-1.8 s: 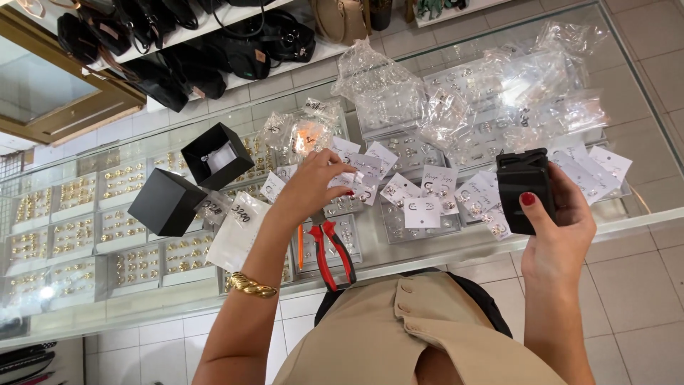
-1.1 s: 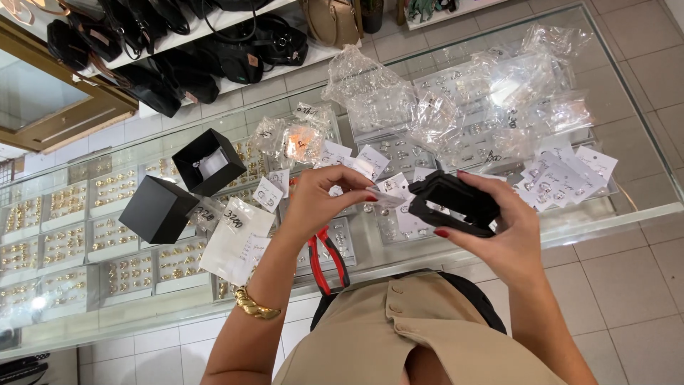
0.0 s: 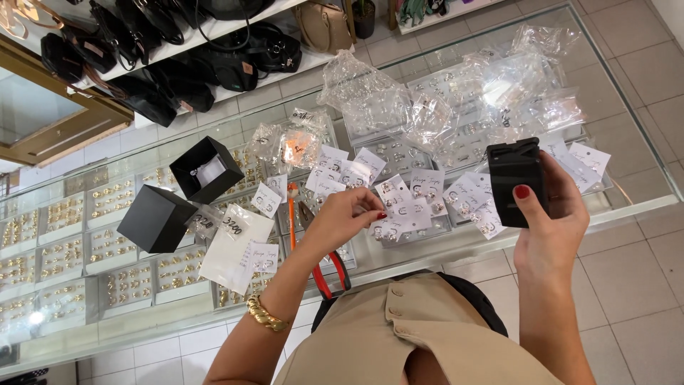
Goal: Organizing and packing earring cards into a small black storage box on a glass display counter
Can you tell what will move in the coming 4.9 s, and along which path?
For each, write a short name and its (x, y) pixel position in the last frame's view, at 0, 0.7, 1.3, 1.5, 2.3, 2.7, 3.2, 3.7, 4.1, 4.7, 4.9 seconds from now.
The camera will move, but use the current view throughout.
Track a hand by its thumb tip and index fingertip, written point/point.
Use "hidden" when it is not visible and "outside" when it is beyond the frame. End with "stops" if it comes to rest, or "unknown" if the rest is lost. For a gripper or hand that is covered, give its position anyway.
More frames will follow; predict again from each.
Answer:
black handheld price labeler: (517, 182) (452, 190) (431, 203) (432, 204) (503, 183) (490, 182) (447, 184) (469, 172) (468, 173) (395, 184) (391, 184)
white earring card: (383, 227) (367, 257) stops
white earring card: (333, 180) (374, 179) (393, 190) (394, 191) (388, 228) stops
white earring card: hidden hidden (329, 164) (329, 164) (371, 172) (374, 164) (403, 177) (395, 182) (393, 189) hidden hidden
white earring card: hidden hidden hidden hidden hidden hidden hidden (320, 182) (325, 195) (326, 206) (340, 198)
left hand: (383, 215)/(381, 213) (360, 175)/(363, 173) (383, 186)/(389, 186) (385, 189)/(391, 188) (372, 173)/(362, 160) (375, 162)/(376, 157) (404, 172)/(406, 165) (393, 166)/(394, 164) (324, 178)/(322, 173) (326, 204)/(325, 201) (334, 187)/(338, 182)
right hand: (516, 187)/(544, 156) (434, 220)/(463, 165) (415, 221)/(433, 177) (419, 221)/(437, 183) (497, 193)/(526, 157) (481, 194)/(511, 154) (425, 210)/(450, 158) (459, 187)/(485, 146) (460, 185)/(485, 147) (384, 206)/(399, 159) (381, 212)/(393, 160)

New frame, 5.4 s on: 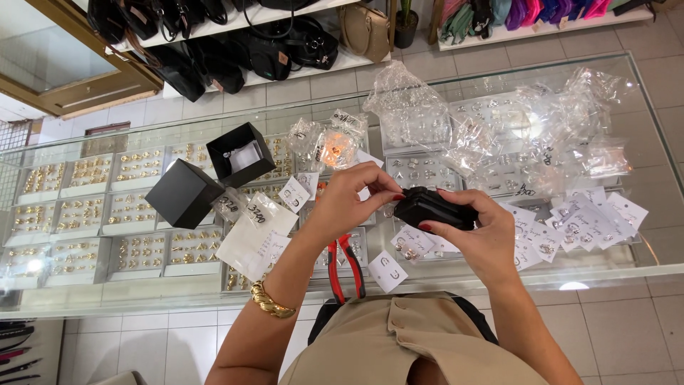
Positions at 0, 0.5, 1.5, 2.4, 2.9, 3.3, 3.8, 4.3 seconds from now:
black handheld price labeler: (434, 211) (461, 200) (434, 235) (444, 203) (447, 200) (476, 187) (462, 189) (432, 195)
white earring card: hidden (360, 187) (391, 193) (399, 210) (402, 211) (396, 209) (381, 242) (381, 242)
white earring card: (369, 163) (369, 163) (369, 163) (369, 163) (369, 163) (369, 163) (373, 181) (388, 189)
left hand: (398, 195)/(399, 189) (367, 184)/(362, 170) (380, 212)/(374, 216) (392, 198)/(393, 198) (395, 198)/(397, 193) (382, 198)/(383, 196) (376, 177)/(366, 167) (394, 179)/(393, 172)
right hand: (423, 225)/(443, 191) (447, 209)/(472, 173) (459, 246)/(408, 195) (436, 218)/(442, 175) (445, 207)/(452, 171) (486, 174)/(482, 168) (469, 184)/(474, 166) (421, 213)/(438, 166)

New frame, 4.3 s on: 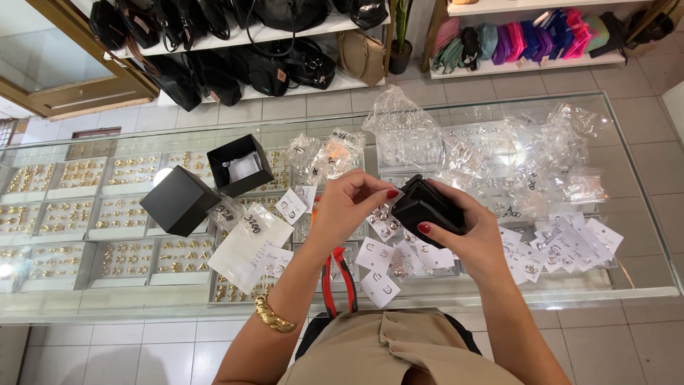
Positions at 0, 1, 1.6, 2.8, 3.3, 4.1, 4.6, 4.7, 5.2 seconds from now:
black handheld price labeler: (427, 211) (455, 208) (407, 199) (478, 200) (480, 200) (441, 216) (451, 205) (505, 186) (533, 192)
white earring card: (387, 203) (376, 222) (376, 222) hidden hidden hidden hidden hidden hidden
white earring card: (306, 197) (299, 199) (324, 209) (388, 205) (386, 196) (398, 212) (408, 217) (408, 217) (396, 201)
left hand: (393, 194)/(391, 188) (299, 198)/(285, 182) (315, 201)/(314, 195) (376, 199)/(374, 196) (370, 201)/(368, 193) (384, 221)/(388, 208) (384, 219)/(388, 208) (382, 214)/(385, 206) (373, 206)/(375, 195)
right hand: (416, 228)/(433, 184) (462, 206)/(461, 191) (407, 209)/(414, 174) (500, 188)/(486, 190) (499, 189)/(486, 192) (428, 241)/(440, 187) (457, 222)/(466, 179) (517, 193)/(515, 169) (568, 187)/(544, 183)

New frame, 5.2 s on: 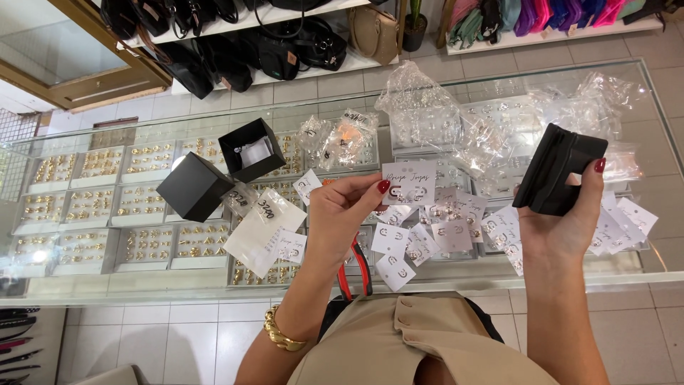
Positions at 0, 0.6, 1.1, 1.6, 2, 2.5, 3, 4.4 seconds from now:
black handheld price labeler: (558, 171) (544, 170) (499, 181) (455, 202) (455, 208) (460, 201) (537, 186) (463, 205)
white earring card: (409, 183) (398, 193) (398, 193) hidden hidden hidden hidden hidden
white earring card: (307, 186) (306, 182) (318, 173) (398, 207) (404, 194) (407, 205) (407, 204) hidden
white earring card: (290, 246) (290, 246) (290, 246) (290, 246) (290, 246) (290, 246) (290, 246) (393, 200)
left hand: (385, 189)/(387, 177) (315, 185)/(303, 169) (306, 172)/(319, 164) (396, 196)/(395, 192) (412, 196)/(407, 190) (412, 193)/(407, 189) (401, 180)/(404, 183) (370, 202)/(369, 195)
right hand: (597, 164)/(570, 161) (576, 163)/(565, 160) (512, 189)/(518, 157) (451, 225)/(464, 170) (444, 229)/(462, 175) (456, 223)/(474, 172) (563, 183)/(550, 164) (465, 219)/(479, 173)

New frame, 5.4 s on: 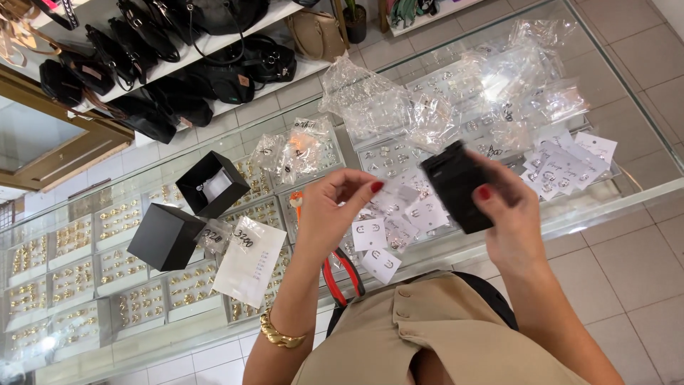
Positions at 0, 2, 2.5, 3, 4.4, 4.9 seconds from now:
black handheld price labeler: (460, 186) hidden (544, 223) (511, 232) stops
black box lid: (167, 236) (132, 233) (196, 182) (61, 232) (153, 289) (180, 279)
open black box with cards inside: (213, 184) (213, 184) (213, 184) (213, 184) (176, 278) (196, 268)
white earring card: (393, 197) (335, 177) stops
left hand: (381, 186)/(380, 178) (159, 248)/(93, 235) (203, 206)/(166, 161) (58, 262)/(66, 233) (127, 295)/(182, 262) (208, 316)/(211, 297)

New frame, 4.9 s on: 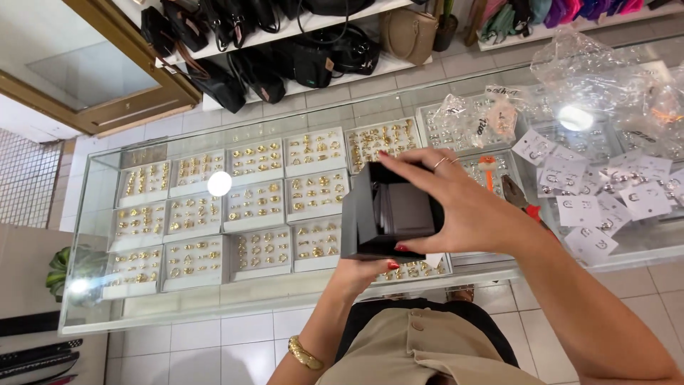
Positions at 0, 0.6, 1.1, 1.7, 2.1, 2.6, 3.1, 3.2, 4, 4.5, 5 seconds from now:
black box lid: (355, 222) (344, 236) (312, 242) (265, 254) hidden hidden hidden hidden hidden hidden hidden
open black box with cards inside: (400, 209) (376, 235) (329, 228) (275, 238) (280, 230) stops
large clear plastic bag: (582, 75) (582, 75) (582, 75) (609, 41) (496, 17) (380, 200) (303, 175) (332, 183) (369, 204) (384, 201) (381, 198)
small clear bags with handwritten prices: (403, 191) (403, 191) (403, 191) (403, 191) (403, 191) (403, 191) (403, 191) (403, 191) (394, 186) (507, 246) hidden
left hand: (395, 264)/(394, 245) (378, 276)/(339, 208) (346, 256)/(296, 208) (304, 261)/(246, 247) (445, 210)/(406, 130) (417, 178)/(375, 188) (348, 161)/(337, 172) (376, 196)/(363, 195) (340, 235)/(355, 188) (360, 240)/(375, 184) (371, 226)/(380, 156)
right hand: (401, 246)/(381, 158) (381, 272)/(361, 192) (430, 185)/(446, 108) (664, 53)/(653, 53) (576, 15)/(565, 14) (456, 173)/(405, 179) (434, 198)/(438, 167) (425, 199)/(431, 170) (397, 191)/(401, 185) (534, 256)/(533, 234) (401, 178)/(383, 177)

